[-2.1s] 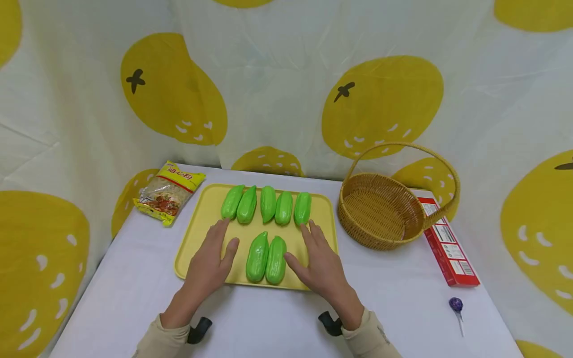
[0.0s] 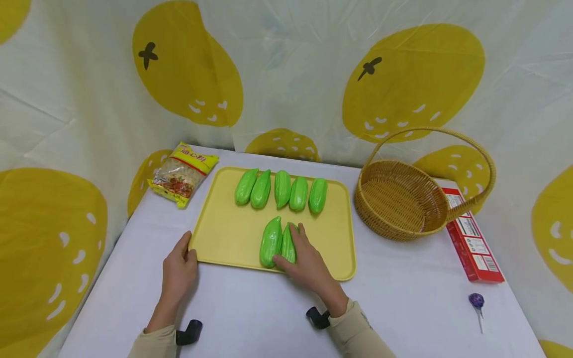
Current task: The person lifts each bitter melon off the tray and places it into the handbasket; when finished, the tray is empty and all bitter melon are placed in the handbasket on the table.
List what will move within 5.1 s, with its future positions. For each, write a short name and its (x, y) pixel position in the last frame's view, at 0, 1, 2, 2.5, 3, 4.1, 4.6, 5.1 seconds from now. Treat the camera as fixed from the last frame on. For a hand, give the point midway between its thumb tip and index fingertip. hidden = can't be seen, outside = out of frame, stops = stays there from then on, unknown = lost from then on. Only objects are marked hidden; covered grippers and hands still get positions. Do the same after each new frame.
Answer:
green bitter melon: (288, 247) (292, 240) (320, 220) (333, 213) (346, 209) (383, 198) (395, 194) (403, 198)
right hand: (288, 240) (293, 235) (325, 217) (340, 211) (355, 205) (395, 190) (408, 186) (417, 188)

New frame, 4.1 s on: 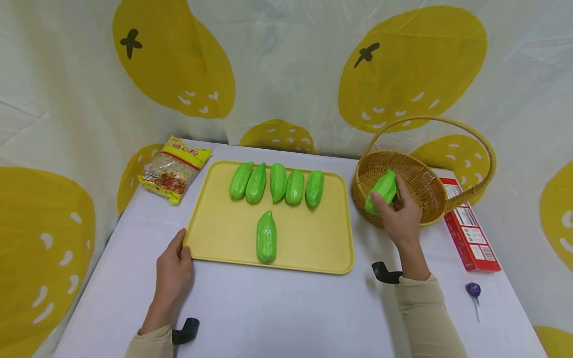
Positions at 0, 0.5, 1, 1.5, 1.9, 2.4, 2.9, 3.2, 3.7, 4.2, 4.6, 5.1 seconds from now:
green bitter melon: (381, 192) (393, 187) (402, 191) (399, 191) (394, 192) (380, 189) (377, 185) stops
right hand: (393, 184) (407, 179) (415, 180) (412, 180) (403, 180) (382, 185) (383, 178) (383, 178) (388, 176) (388, 167) (365, 168) (332, 181)

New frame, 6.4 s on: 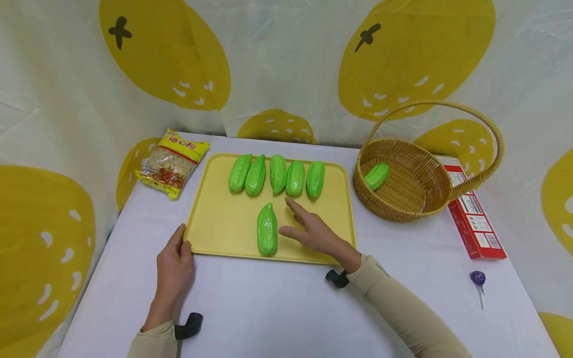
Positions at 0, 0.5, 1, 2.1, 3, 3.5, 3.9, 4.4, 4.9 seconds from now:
green bitter melon: (267, 230) (267, 230) (267, 230) (272, 227) (300, 213) (322, 198) (346, 187) (368, 178) (380, 175)
right hand: (288, 214) (276, 222) (270, 228) (274, 229) (303, 214) (326, 199) (354, 186) (377, 176) (390, 171)

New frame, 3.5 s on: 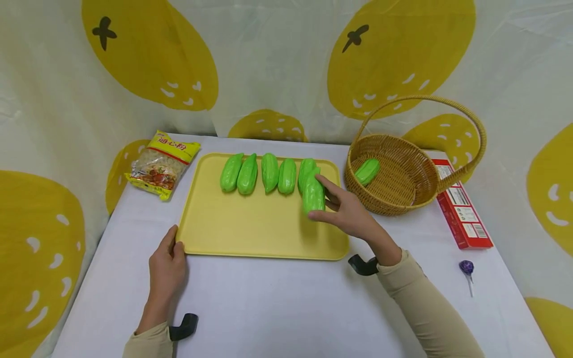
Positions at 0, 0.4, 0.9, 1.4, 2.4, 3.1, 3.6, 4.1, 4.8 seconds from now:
green bitter melon: (313, 195) (337, 183) (358, 174) (370, 170) (379, 175) stops
right hand: (318, 195) (344, 181) (367, 171) (379, 166) (388, 168) (385, 174) (384, 174) (384, 170) (368, 156)

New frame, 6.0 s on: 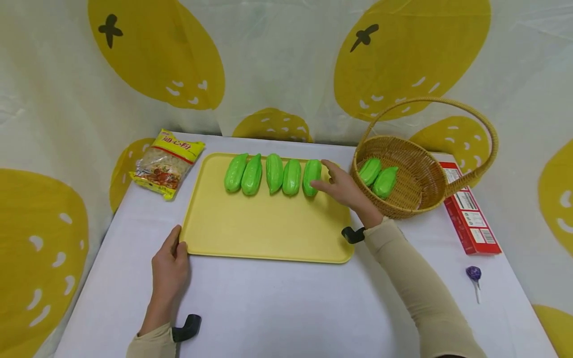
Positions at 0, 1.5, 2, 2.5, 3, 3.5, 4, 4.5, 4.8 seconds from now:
green bitter melon: (312, 178) (312, 177) (313, 177) (316, 175) (322, 173) (324, 170) (336, 167) (350, 166) (359, 165)
right hand: (322, 170) (316, 172) (318, 173) (320, 172) (326, 171) (330, 169) (340, 166) (356, 166) (366, 165)

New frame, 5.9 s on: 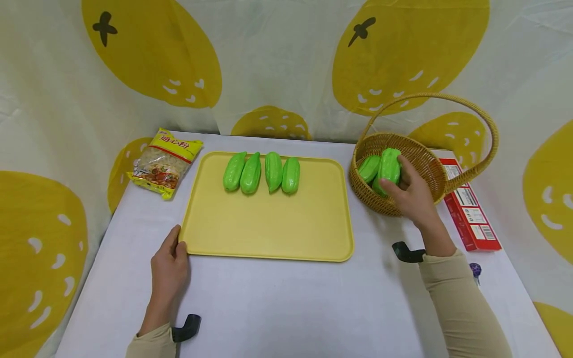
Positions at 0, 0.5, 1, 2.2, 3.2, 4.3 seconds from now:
green bitter melon: (389, 169) (398, 172) (405, 174) (401, 178) (397, 180) (395, 183)
right hand: (397, 166) (407, 166) (411, 167) (408, 171) (403, 178) (395, 167)

